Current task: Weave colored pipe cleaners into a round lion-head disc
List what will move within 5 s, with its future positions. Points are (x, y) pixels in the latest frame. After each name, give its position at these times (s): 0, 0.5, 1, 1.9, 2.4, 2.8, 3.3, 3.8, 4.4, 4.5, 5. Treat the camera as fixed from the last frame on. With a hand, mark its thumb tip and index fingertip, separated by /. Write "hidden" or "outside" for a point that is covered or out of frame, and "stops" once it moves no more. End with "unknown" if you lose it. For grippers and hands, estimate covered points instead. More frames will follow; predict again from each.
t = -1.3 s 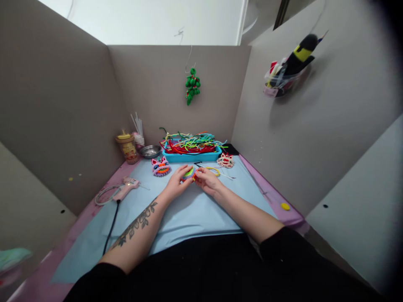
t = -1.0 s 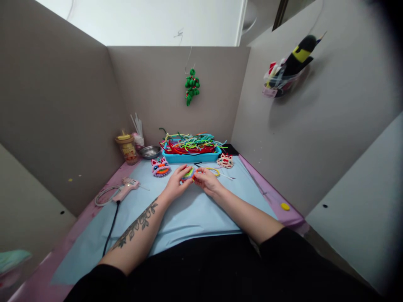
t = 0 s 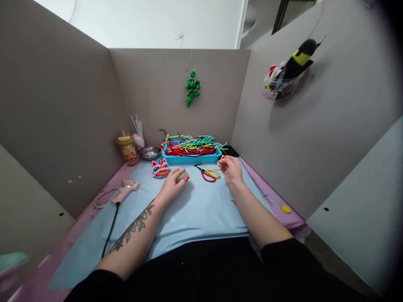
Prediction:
left hand: (185, 179)/(185, 169) (186, 186)/(188, 174) (187, 181)/(186, 171) (174, 175)/(176, 168) (181, 175)/(181, 171) (184, 180)/(187, 176) (186, 186)/(188, 178) (185, 186)/(187, 179) (183, 183)/(186, 178) (183, 183)/(186, 177) (156, 168)/(154, 170)
right hand: (223, 156)/(224, 159) (220, 143)/(219, 143) (219, 146)/(222, 141) (220, 130)/(218, 128) (212, 137)/(212, 134) (200, 139)/(202, 141) (199, 138)/(203, 143) (174, 142)/(171, 143) (171, 148)/(171, 147) (172, 149)/(172, 147) (173, 150)/(172, 150)

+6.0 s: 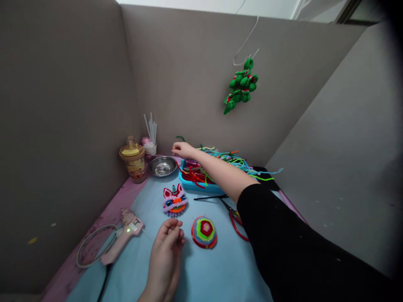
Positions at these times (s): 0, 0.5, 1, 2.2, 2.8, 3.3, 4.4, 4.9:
multicolored woven pipe cleaner disc: (204, 232) (204, 232) (208, 235) (212, 227) (215, 227) (216, 224) (218, 264) (221, 273)
pink pipe cleaner: (173, 157) (228, 162) (290, 272) (278, 265) (278, 269) (275, 268) outside (298, 295)
left hand: (181, 226)/(176, 222) (186, 230)/(183, 221) (207, 252)/(214, 232) (219, 251)/(215, 225) (220, 249)/(217, 242) (216, 244)/(218, 242) (224, 256)/(225, 250) (232, 268)/(228, 260)
right hand: (172, 150)/(173, 153) (261, 144)/(240, 133) (231, 248)/(222, 245) (229, 242)/(223, 239) (228, 241)/(224, 240) (224, 243)/(220, 240) (235, 265)/(230, 255) (238, 268)/(229, 262)

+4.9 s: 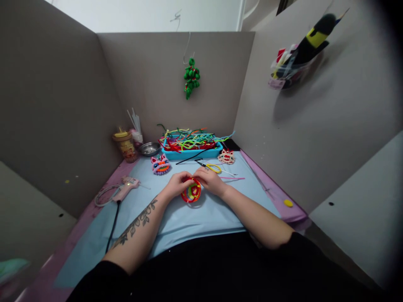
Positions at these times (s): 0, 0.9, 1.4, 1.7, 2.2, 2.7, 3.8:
multicolored woven pipe cleaner disc: (191, 192) (190, 181) (189, 182) (189, 183) (190, 172) (189, 176) (191, 180)
left hand: (194, 182)/(194, 181) (190, 175)/(189, 177) (194, 176)/(190, 181) (193, 176)/(190, 181) (191, 177)/(191, 179) (191, 174)/(189, 179) (194, 177)/(190, 182)

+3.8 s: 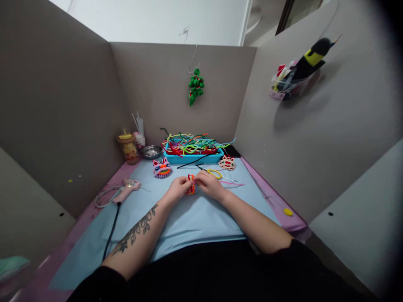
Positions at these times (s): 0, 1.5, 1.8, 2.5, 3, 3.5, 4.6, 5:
left hand: (195, 182)/(191, 187) (196, 181)/(192, 186) (195, 181)/(192, 186) (195, 180)/(192, 183) (194, 177)/(190, 177) (194, 180)/(186, 176) stops

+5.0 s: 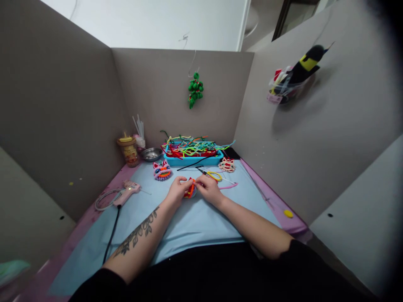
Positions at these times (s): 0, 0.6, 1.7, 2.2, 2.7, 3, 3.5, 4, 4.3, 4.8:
multicolored woven pipe cleaner disc: (190, 189) (190, 190) (190, 174) (190, 175) (190, 175) (190, 174) (189, 177) stops
pink pipe cleaner: (224, 188) (223, 186) (204, 165) (200, 163) (198, 163) (197, 161) (198, 163) (197, 168) (223, 175) (225, 178)
left hand: (194, 180)/(186, 180) (196, 183)/(185, 178) (192, 179)/(192, 174) (193, 178)/(192, 176) (193, 179)/(193, 177) (191, 176)/(192, 176) (195, 180)/(195, 180) (197, 183)/(197, 184) (198, 183)/(197, 183) (192, 177)/(193, 179)
right hand: (196, 184)/(195, 186) (196, 186)/(193, 187) (197, 176)/(196, 171) (196, 178)/(197, 171) (197, 176)/(197, 172) (198, 180)/(198, 177) (198, 179)/(198, 180) (199, 182)/(196, 171) (198, 181)/(197, 179) (198, 182)/(192, 180)

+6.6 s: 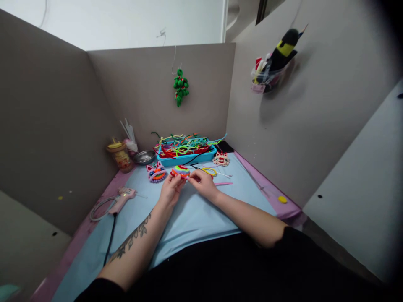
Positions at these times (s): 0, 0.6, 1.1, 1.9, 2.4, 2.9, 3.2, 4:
multicolored woven pipe cleaner disc: (181, 172) (184, 173) (183, 175) (183, 174) (164, 165) (160, 165) (157, 168) (163, 168)
pink pipe cleaner: (217, 184) (218, 183) (218, 183) (216, 183) (185, 175) (184, 178) (181, 180) (187, 175)
left hand: (182, 176)/(179, 174) (183, 177)/(182, 174) (183, 178)/(183, 173) (188, 179)/(182, 176) (166, 170)/(162, 168) (159, 168)/(156, 167) (157, 169)/(154, 168) (166, 171)/(161, 170)
right hand: (189, 179)/(190, 180) (191, 178)/(189, 170) (191, 179)/(186, 169) (189, 180)/(187, 172) (197, 177)/(194, 178) (197, 179)/(196, 180) (193, 185)/(193, 186) (202, 173)/(199, 174)

